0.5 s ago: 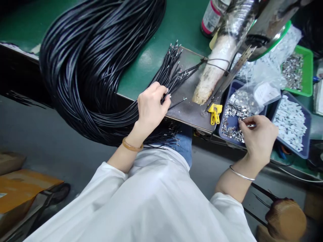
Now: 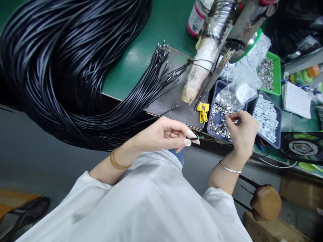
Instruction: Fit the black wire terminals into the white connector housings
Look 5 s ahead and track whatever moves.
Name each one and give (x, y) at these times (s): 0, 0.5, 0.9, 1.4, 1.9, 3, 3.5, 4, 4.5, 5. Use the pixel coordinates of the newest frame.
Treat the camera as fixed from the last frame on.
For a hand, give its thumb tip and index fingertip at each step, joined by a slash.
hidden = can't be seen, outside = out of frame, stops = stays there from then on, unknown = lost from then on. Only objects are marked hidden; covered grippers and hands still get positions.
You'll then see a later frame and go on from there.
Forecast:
black cable with wire terminals: (188, 137) (160, 106) (173, 114) (184, 121) (183, 126) (180, 116) stops
small metal connector shell: hidden hidden (221, 119) (197, 119) (194, 120) (193, 115) stops
left hand: (192, 141)/(190, 137) (170, 107)/(170, 104) (184, 116)/(180, 114) (202, 127)/(194, 126) (193, 124)/(192, 128) (192, 117)/(191, 119) (193, 114)/(191, 116) (191, 115)/(191, 116) (190, 115)/(190, 117) (192, 114)/(190, 119)
right hand: (226, 118)/(228, 120) (223, 120)/(225, 122) (223, 120)/(224, 122) (200, 122)/(200, 122) (195, 125)/(194, 123) (192, 123)/(195, 123) (194, 120)/(197, 120) stops

